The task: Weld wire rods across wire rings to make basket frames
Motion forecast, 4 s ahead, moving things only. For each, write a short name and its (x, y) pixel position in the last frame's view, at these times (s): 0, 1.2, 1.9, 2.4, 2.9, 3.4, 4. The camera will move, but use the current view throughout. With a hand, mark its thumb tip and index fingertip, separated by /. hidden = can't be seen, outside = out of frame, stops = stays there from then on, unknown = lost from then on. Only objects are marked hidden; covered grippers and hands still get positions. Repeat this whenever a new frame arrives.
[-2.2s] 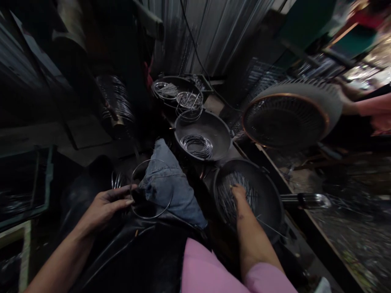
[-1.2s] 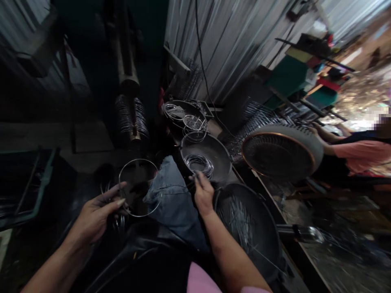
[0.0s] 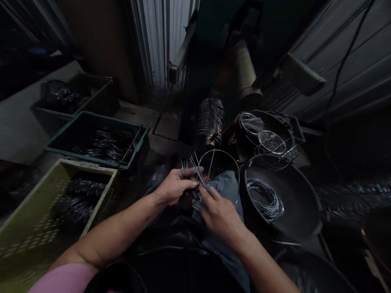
wire ring: (219, 176) (229, 157) (202, 171) (204, 169) (206, 161) (207, 159) (204, 173)
bunch of wire rings: (183, 177) (191, 164) (169, 176) (169, 168) (171, 162) (172, 165) (172, 184)
bunch of short wire rods: (199, 170) (208, 154) (199, 172) (198, 168) (202, 161) (205, 160) (168, 155)
left hand: (201, 184)/(204, 169) (209, 163)/(213, 151) (182, 174)/(187, 161) (182, 169)/(186, 156) (185, 161)/(189, 150) (186, 159)/(190, 149) (161, 163)/(184, 171)
right hand: (199, 204)/(197, 185) (212, 184)/(207, 170) (207, 204)/(204, 187) (207, 199)/(205, 184) (211, 190)/(208, 176) (214, 188)/(210, 174) (186, 163)/(187, 166)

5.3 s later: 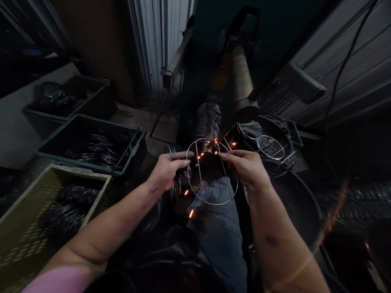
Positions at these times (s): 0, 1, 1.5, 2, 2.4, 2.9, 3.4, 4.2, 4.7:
wire ring: (212, 172) (221, 177) (223, 176) (197, 161) (198, 161) hidden hidden hidden hidden
wire ring: hidden hidden hidden hidden (150, 214) (211, 196) (203, 201) (220, 189) (224, 180)
bunch of wire rings: (175, 171) (187, 154) (190, 156) (158, 192) (141, 213) (179, 210) (175, 202) (183, 187) (188, 178)
bunch of short wire rods: (225, 147) (243, 161) (245, 161) (230, 158) (174, 189) (214, 221) (208, 208) (198, 185) (205, 177)
left hand: (190, 162)/(193, 154) (214, 163)/(216, 154) (216, 159)/(215, 153) (162, 169)/(169, 161) (129, 178)/(152, 172) (195, 216)/(200, 202) (188, 209)/(190, 187) (199, 192)/(202, 175) (204, 183)/(207, 167)
right hand: (219, 153)/(223, 156) (241, 168)/(242, 170) (242, 166)/(243, 169) (221, 160)/(222, 163) (187, 184)/(185, 182) (227, 212)/(228, 208) (233, 255)/(235, 226) (203, 218)/(196, 197) (209, 208)/(201, 189)

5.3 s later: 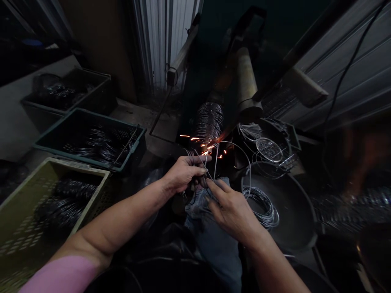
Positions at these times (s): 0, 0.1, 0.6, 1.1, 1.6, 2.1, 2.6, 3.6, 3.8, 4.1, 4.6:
wire ring: (228, 170) (227, 171) (201, 183) (201, 179) (203, 174) (203, 168) (204, 167) (203, 186) (207, 176) (211, 172) (214, 177)
bunch of wire rings: (191, 173) (188, 174) (162, 179) (165, 174) (167, 171) (167, 169) (165, 179) (171, 180) (175, 172) (178, 166) (180, 163)
bunch of short wire rods: (211, 167) (210, 167) (201, 176) (201, 171) (203, 167) (203, 163) (204, 164) (203, 184) (207, 173) (211, 166) (214, 172)
left hand: (207, 172)/(212, 158) (207, 172)/(212, 158) (181, 181)/(185, 167) (180, 177)/(184, 164) (181, 173)/(186, 161) (183, 166)/(187, 155) (171, 159)/(184, 162) (187, 176)/(188, 166) (191, 167)/(192, 158) (195, 160)/(197, 152) (199, 162)/(202, 155)
right hand: (211, 196)/(203, 179) (211, 197)/(203, 180) (205, 214)/(201, 196) (206, 209)/(202, 191) (208, 203)/(204, 187) (212, 195)/(207, 180) (216, 191)/(204, 180) (215, 168)/(217, 176) (218, 158)/(219, 165) (220, 152)/(220, 156) (226, 160)/(228, 164)

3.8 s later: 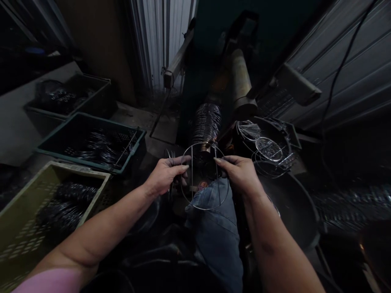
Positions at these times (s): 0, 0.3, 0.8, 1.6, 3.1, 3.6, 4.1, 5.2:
wire ring: (205, 176) (209, 171) (211, 177) (213, 166) hidden hidden hidden hidden
wire ring: hidden hidden hidden hidden (215, 228) (216, 228) (210, 221) (219, 185)
bunch of wire rings: (173, 173) (176, 166) (178, 163) (174, 170) (195, 201) (195, 204) (186, 201) (185, 182)
bunch of short wire rods: (205, 173) (209, 166) (212, 171) (215, 163) hidden hidden hidden hidden
left hand: (189, 167)/(190, 158) (192, 160)/(195, 153) (197, 162)/(200, 155) (189, 161)/(183, 147) (201, 225)/(203, 208) (202, 229)/(203, 208) (195, 224)/(197, 204) (200, 190)/(202, 174)
right hand: (215, 158)/(216, 164) (217, 151)/(217, 156) (223, 159)/(226, 163) (227, 155)/(229, 158) (281, 271)/(285, 272) unknown

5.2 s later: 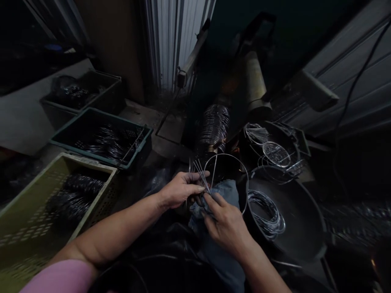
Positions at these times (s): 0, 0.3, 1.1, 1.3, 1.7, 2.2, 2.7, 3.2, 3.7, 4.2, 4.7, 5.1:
wire ring: (226, 186) (228, 182) (231, 170) (231, 172) (207, 186) (208, 177) (208, 166) (209, 167) (204, 170) (199, 178) (204, 187) (213, 172)
bunch of wire rings: (192, 181) (192, 178) (197, 168) (194, 169) (171, 176) (173, 172) (174, 164) (175, 165) (171, 168) (168, 193) (169, 176) (173, 165)
bunch of short wire rods: (203, 176) (205, 175) (209, 164) (213, 171) (203, 179) (203, 175) (206, 166) (208, 164) (210, 163) (168, 159) (225, 160) (232, 151)
left hand: (206, 189)/(209, 174) (209, 186)/(212, 172) (213, 174)/(218, 161) (209, 174)/(213, 162) (185, 183)/(191, 169) (185, 177)/(191, 164) (187, 168)/(194, 157) (189, 167)/(195, 156) (186, 162)/(191, 156) (163, 168)/(183, 177) (186, 182)/(189, 172) (193, 168)/(194, 159)
right hand: (208, 212)/(202, 193) (212, 209)/(206, 192) (215, 194)/(208, 181) (216, 203)/(212, 184) (208, 216)/(207, 197) (209, 210)/(207, 191) (213, 200)/(210, 181) (218, 198)/(214, 182) (218, 199)/(215, 182) (185, 168)/(186, 172) (220, 174)/(220, 179) (224, 158)/(225, 162)

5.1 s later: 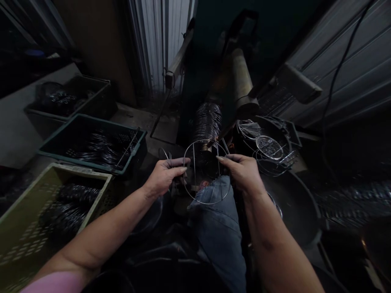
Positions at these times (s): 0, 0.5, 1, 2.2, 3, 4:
wire ring: (207, 172) (207, 169) (222, 172) (197, 160) hidden hidden
wire ring: hidden hidden hidden (164, 222) (194, 204) (208, 185)
bunch of wire rings: (167, 167) (170, 166) (189, 160) (154, 218) (167, 211) (172, 198)
bunch of short wire rods: (225, 149) (224, 150) (243, 157) (190, 180) (217, 189) hidden
left hand: (188, 169)/(189, 160) (188, 164)/(191, 156) (205, 160)/(210, 154) (151, 189)/(174, 175) (158, 194)/(172, 172) (192, 197)/(193, 181)
right hand: (218, 156)/(220, 160) (221, 155)/(222, 157) (240, 163)/(241, 165) (180, 194)/(180, 191) (217, 204)/(215, 200) (207, 232)/(203, 205)

